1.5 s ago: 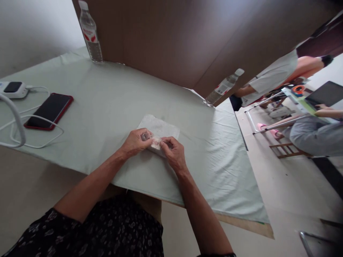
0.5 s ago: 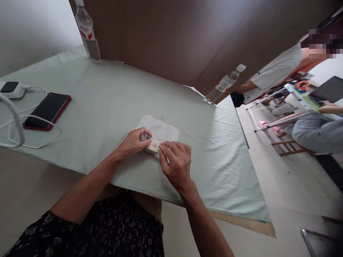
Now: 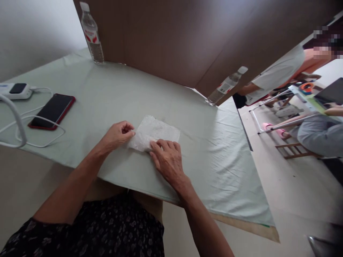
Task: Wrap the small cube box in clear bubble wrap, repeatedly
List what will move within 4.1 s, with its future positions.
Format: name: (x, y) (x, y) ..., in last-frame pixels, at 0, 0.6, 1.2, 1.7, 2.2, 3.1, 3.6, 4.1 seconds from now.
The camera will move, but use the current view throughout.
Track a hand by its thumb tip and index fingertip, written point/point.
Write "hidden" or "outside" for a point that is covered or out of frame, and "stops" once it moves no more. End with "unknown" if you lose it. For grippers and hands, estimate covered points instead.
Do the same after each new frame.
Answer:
clear bubble wrap sheet: (155, 134) (157, 134) (158, 134) (164, 133) (165, 142) (161, 136) stops
left hand: (135, 133)/(133, 131) (141, 139)/(135, 141) (141, 139)/(135, 140) (149, 140)/(151, 140) (154, 146)/(155, 145) (154, 148)/(155, 146) (152, 150)/(156, 136) (153, 148)/(157, 136)
right hand: (152, 151)/(151, 144) (149, 149)/(149, 143) (150, 149)/(150, 144) (151, 151)/(151, 145) (180, 158)/(185, 153) (162, 142)/(171, 130) (160, 149)/(161, 132) (167, 145)/(168, 132)

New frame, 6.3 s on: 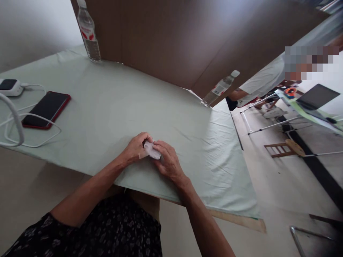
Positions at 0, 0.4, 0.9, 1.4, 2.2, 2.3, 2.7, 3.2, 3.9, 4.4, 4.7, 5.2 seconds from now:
small cream cube box with red logo: (153, 151) (153, 150) (154, 146) (152, 148) (152, 151) (152, 152) (154, 152) (151, 147) (154, 144) (156, 139) stops
clear bubble wrap sheet: (152, 150) (154, 147) (155, 144) (152, 145) (154, 145) (153, 146) (154, 148) (151, 146) (154, 144) (156, 140) stops
left hand: (152, 147)/(151, 144) (154, 148)/(155, 144) (155, 149)/(154, 133) (155, 150)/(155, 133) (154, 143)/(156, 137) (154, 144)/(156, 137) (154, 142)/(156, 137) (152, 137)/(154, 139) (150, 135)/(152, 134) (150, 140)/(149, 128) (150, 140)/(149, 130) (150, 141)/(150, 130)
right hand: (154, 160)/(151, 148) (157, 143)/(155, 142) (166, 143)/(164, 140) (158, 144)/(152, 142) (152, 151)/(157, 137) (154, 148)/(158, 136) (157, 130)/(157, 125) (156, 142)/(154, 143) (151, 151)/(152, 133) (160, 143)/(162, 132) (161, 140)/(159, 137) (162, 132)/(159, 134)

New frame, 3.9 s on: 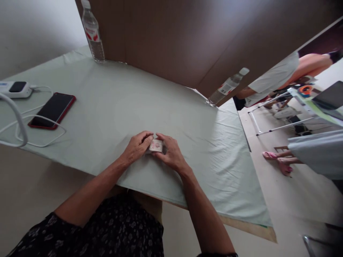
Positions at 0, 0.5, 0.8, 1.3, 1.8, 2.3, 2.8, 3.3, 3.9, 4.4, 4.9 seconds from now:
small cream cube box with red logo: (156, 146) (158, 141) (159, 141) (158, 141) (155, 154) (152, 152) (155, 152) (159, 148) stops
clear bubble wrap sheet: (156, 145) (159, 141) (159, 141) (158, 141) (159, 145) (160, 142) (161, 141) (163, 139) (161, 137) (160, 138) (160, 151)
left hand: (152, 136)/(154, 135) (153, 141)/(151, 129) (152, 141)/(152, 130) (153, 142)/(153, 131) (156, 142)/(154, 133) (156, 139)/(158, 135) (157, 141)/(153, 138) (143, 136)/(142, 139) (139, 136)/(141, 126) (148, 134)/(150, 132) (148, 149)/(153, 141)
right hand: (153, 152)/(155, 134) (163, 145)/(165, 133) (163, 142)/(161, 138) (164, 134)/(162, 135) (175, 112)/(172, 114) (167, 132)/(170, 136) (174, 139)/(173, 142) (180, 138)/(179, 142) (182, 140)/(181, 138) (170, 150)/(168, 150) (167, 155)/(165, 149)

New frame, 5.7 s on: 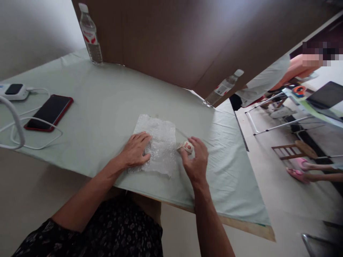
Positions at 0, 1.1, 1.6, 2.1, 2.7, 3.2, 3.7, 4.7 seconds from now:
small cream cube box with red logo: (186, 148) (186, 149) (185, 149) (188, 147) (188, 147) (186, 148) (155, 142) (155, 145)
left hand: (147, 153)/(152, 138) (146, 156)/(150, 148) (142, 156)/(149, 146) (142, 156)/(150, 146) (141, 158)/(152, 154) (145, 154)/(148, 141) (145, 156)/(150, 139) (144, 156)/(150, 138)
right hand: (181, 148)/(185, 139) (157, 157)/(160, 145) (184, 147)/(183, 143) (155, 134)/(152, 133) (164, 124)/(161, 119) (182, 151)/(186, 138) (155, 146)/(151, 134) (155, 150)/(151, 137)

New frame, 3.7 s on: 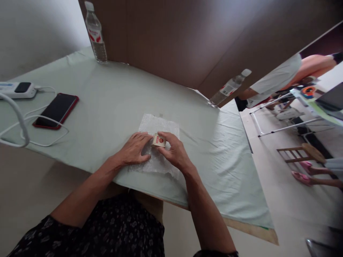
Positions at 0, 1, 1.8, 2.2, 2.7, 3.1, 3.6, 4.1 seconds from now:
clear bubble wrap sheet: (159, 146) (159, 146) (159, 146) (159, 145) (161, 135) (160, 134) (163, 137) (162, 137)
left hand: (148, 156)/(154, 138) (147, 155)/(154, 138) (146, 155)/(155, 139) (147, 154)/(153, 139) (156, 144)/(154, 145) stops
right hand: (158, 146)/(155, 134) (158, 150)/(154, 137) (163, 153)/(165, 137) (162, 168)/(157, 167) (168, 144)/(168, 146) (166, 144)/(167, 146) stops

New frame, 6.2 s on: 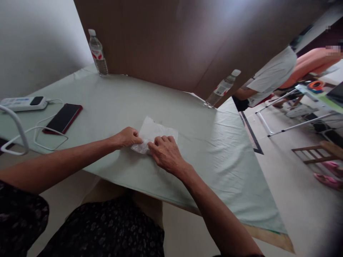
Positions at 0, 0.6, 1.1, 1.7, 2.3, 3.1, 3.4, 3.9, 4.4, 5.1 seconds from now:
small cream cube box with red logo: hidden (150, 147) (159, 149) (161, 150) hidden hidden hidden hidden hidden (155, 151)
clear bubble wrap sheet: (155, 135) (159, 134) (164, 140) (165, 142) (163, 137) (161, 140) (161, 139) (160, 138) (161, 138) (156, 151)
left hand: (143, 142)/(136, 141) (149, 140)/(146, 138) (154, 145)/(155, 145) (156, 147)/(157, 148) (157, 148)/(160, 145) (156, 149)/(160, 138) (156, 150)/(160, 136) (156, 149)/(162, 146) (155, 149)/(161, 145) (156, 152)/(155, 146)
right hand: (154, 150)/(151, 148) (154, 148)/(152, 144) (168, 151)/(165, 147) (168, 149)/(176, 138) (159, 143)/(169, 132) (169, 141)/(173, 136) (162, 136)/(166, 133) (162, 132)/(164, 136) (162, 131)/(161, 131) (159, 155)/(156, 150)

